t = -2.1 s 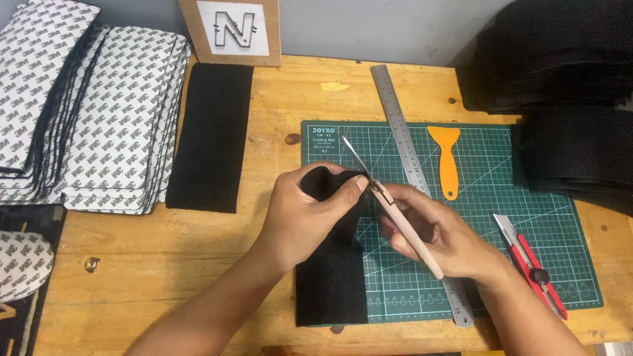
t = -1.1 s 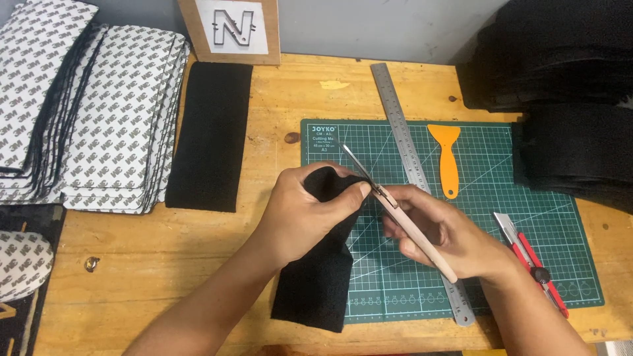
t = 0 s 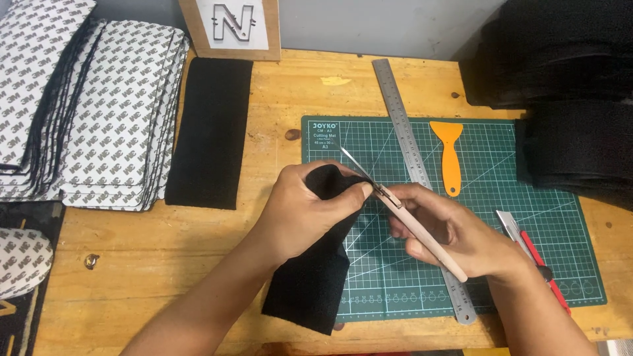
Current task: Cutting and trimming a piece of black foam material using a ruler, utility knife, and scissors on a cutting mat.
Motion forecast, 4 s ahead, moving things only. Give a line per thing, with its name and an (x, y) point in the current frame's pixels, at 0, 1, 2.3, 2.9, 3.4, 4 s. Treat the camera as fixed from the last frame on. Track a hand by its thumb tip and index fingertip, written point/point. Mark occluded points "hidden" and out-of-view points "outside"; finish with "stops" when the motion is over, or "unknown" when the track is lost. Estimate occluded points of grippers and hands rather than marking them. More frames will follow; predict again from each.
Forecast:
pink-handled scissors: (399, 208) (393, 204) (426, 160) (397, 176) (386, 186) (397, 185)
black foam strip: (319, 255) (317, 255) (353, 258) (323, 238) (328, 237) (328, 246)
left hand: (371, 186)/(364, 184) (366, 186)/(363, 186) (375, 199)/(381, 177) (341, 158)/(347, 157) (349, 167)/(351, 160) (356, 163)/(362, 160)
right hand: (403, 248)/(377, 198) (400, 238)/(380, 195) (397, 195)/(412, 154) (385, 218)/(390, 174) (370, 224)/(370, 183) (388, 223)/(387, 175)

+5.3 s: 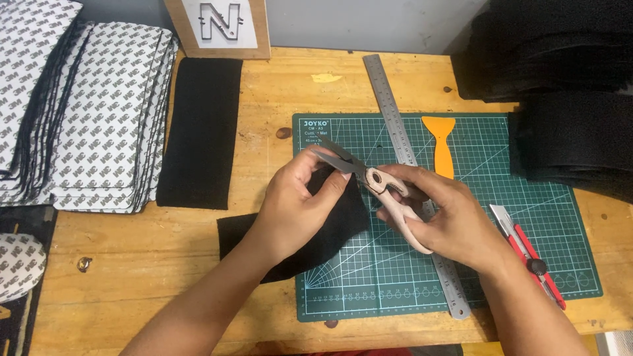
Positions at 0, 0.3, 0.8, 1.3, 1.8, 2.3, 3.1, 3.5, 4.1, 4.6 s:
pink-handled scissors: (380, 187) (380, 188) (380, 194) (380, 194) (378, 194) (377, 195) (376, 196) (374, 195) (377, 200) (384, 206)
left hand: (345, 170)/(349, 164) (348, 172)/(353, 166) (344, 171)/(348, 169) (348, 168)/(352, 169) (350, 169)/(351, 170) (348, 171)/(349, 172) (348, 169)/(351, 172) (347, 170)/(350, 173) (353, 176)/(353, 178) (355, 184)/(358, 182)
right hand: (383, 216)/(380, 167) (382, 220)/(379, 174) (378, 229)/(364, 189) (382, 233)/(364, 193) (377, 230)/(361, 189) (376, 227)/(362, 189) (375, 227)/(361, 192) (374, 226)/(361, 191) (376, 232)/(359, 192) (383, 241)/(363, 196)

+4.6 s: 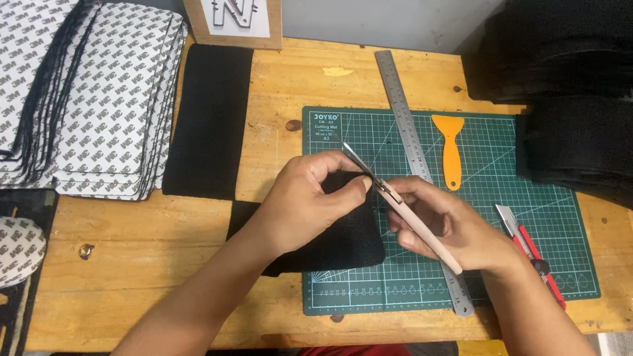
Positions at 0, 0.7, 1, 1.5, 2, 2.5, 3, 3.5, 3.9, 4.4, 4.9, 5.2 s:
pink-handled scissors: (397, 203) (400, 196) (399, 191) (394, 190) (392, 190) (394, 195) (397, 196) (397, 195) (402, 190) (399, 198) stops
left hand: (371, 179)/(373, 178) (372, 186)/(367, 181) (369, 172)/(369, 171) (365, 166)/(369, 171) (368, 169)/(370, 173) (370, 173)/(371, 175) (366, 173)/(370, 175) (367, 178)/(371, 181) (365, 170)/(371, 170) (369, 175)/(370, 175) (365, 179)/(371, 186) (364, 177)/(372, 183)
right hand: (395, 238)/(375, 192) (400, 226)/(384, 185) (399, 220)/(384, 181) (394, 221)/(376, 189) (392, 225)/(376, 190) (395, 228)/(376, 190) (398, 227)/(381, 190) (398, 229)/(384, 196) (405, 224)/(383, 193) (401, 236)/(380, 193) stops

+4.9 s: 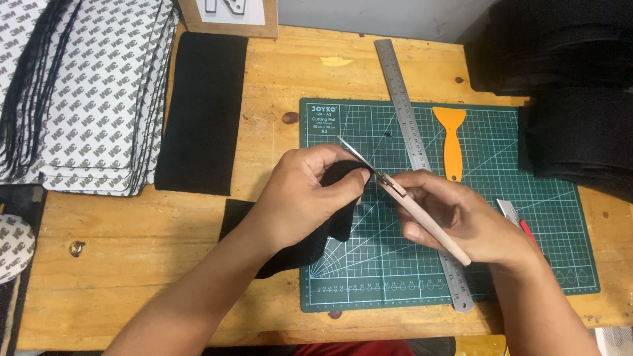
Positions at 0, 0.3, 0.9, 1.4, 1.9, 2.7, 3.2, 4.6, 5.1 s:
pink-handled scissors: (401, 196) (399, 196) (396, 193) (403, 188) (397, 194) (408, 177) (425, 158) (402, 173) (392, 172)
black foam strip: (310, 243) (309, 243) (309, 243) (313, 239) (313, 240) (315, 233) (323, 229) stops
left hand: (365, 174)/(370, 182) (364, 172)/(372, 179) (364, 172)/(369, 178) (368, 169)/(370, 178) (368, 171)/(374, 176) (367, 162)/(371, 157) (372, 166)/(369, 149) (362, 155)/(365, 158) (355, 148)/(359, 144)
right hand: (405, 233)/(385, 189) (401, 232)/(382, 188) (400, 229)/(383, 184) (416, 232)/(383, 195) (405, 237)/(380, 189) (411, 218)/(390, 181) (395, 200)/(405, 158) (383, 208)/(395, 162) (387, 206)/(393, 156)

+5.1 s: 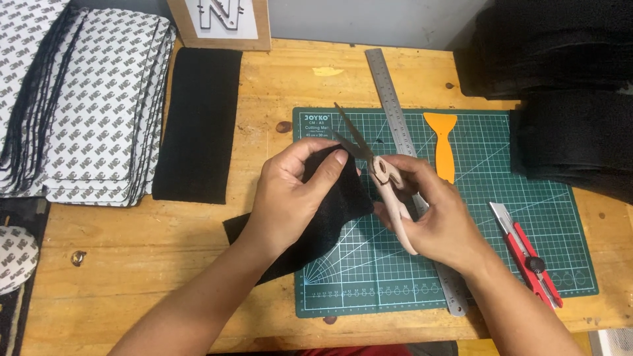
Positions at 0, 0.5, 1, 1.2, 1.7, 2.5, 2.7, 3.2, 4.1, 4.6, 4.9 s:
pink-handled scissors: (381, 177) (391, 174) (424, 154) (444, 146) (384, 186) (403, 168) (385, 176) (392, 168) (373, 166) (374, 174) (373, 174)
black foam strip: (312, 235) (317, 236) (332, 247) (342, 219) (354, 234) (353, 217) (359, 233) (371, 248) (353, 243) (333, 229) (334, 229)
left hand: (341, 156)/(347, 151) (351, 165)/(355, 155) (371, 200)/(374, 172) (337, 191)/(346, 181) (352, 210)/(364, 201) (337, 158)/(334, 154) (356, 175)/(356, 165) (368, 189)/(368, 167) (349, 156)/(348, 148) (338, 147)/(337, 136) (337, 151)/(338, 139)
right hand: (377, 210)/(382, 162) (381, 210)/(388, 166) (395, 191)/(413, 153) (416, 184)/(432, 143) (383, 222)/(379, 178) (392, 202)/(398, 160) (366, 210)/(373, 164) (371, 195)/(390, 155) (357, 201)/(368, 165) (368, 207)/(375, 160) (371, 208)/(375, 163)

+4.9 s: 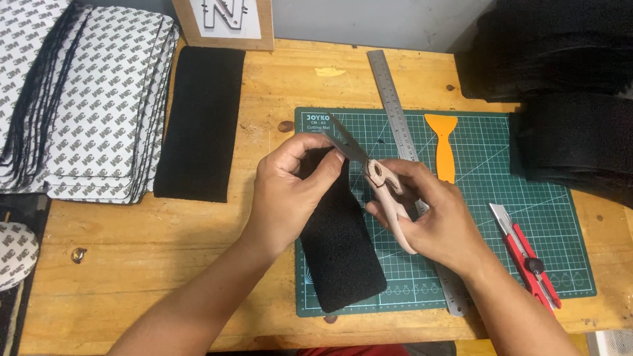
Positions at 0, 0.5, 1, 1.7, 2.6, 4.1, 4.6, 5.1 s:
pink-handled scissors: (377, 178) (377, 180) (376, 182) (374, 189) stops
black foam strip: (337, 232) (337, 233) (339, 239) (344, 247) (347, 250) (344, 254) (339, 254) (332, 255)
left hand: (342, 154)/(342, 142) (344, 157)/(345, 147) (344, 159)/(344, 147) (344, 160)/(343, 154) (349, 163)/(346, 161) (351, 165)/(350, 162) (351, 165)/(350, 165) (358, 169)/(354, 168)
right hand: (374, 211)/(379, 166) (374, 212)/(378, 169) (373, 215)/(377, 174) (374, 226)/(365, 187) (370, 228)/(361, 192) stops

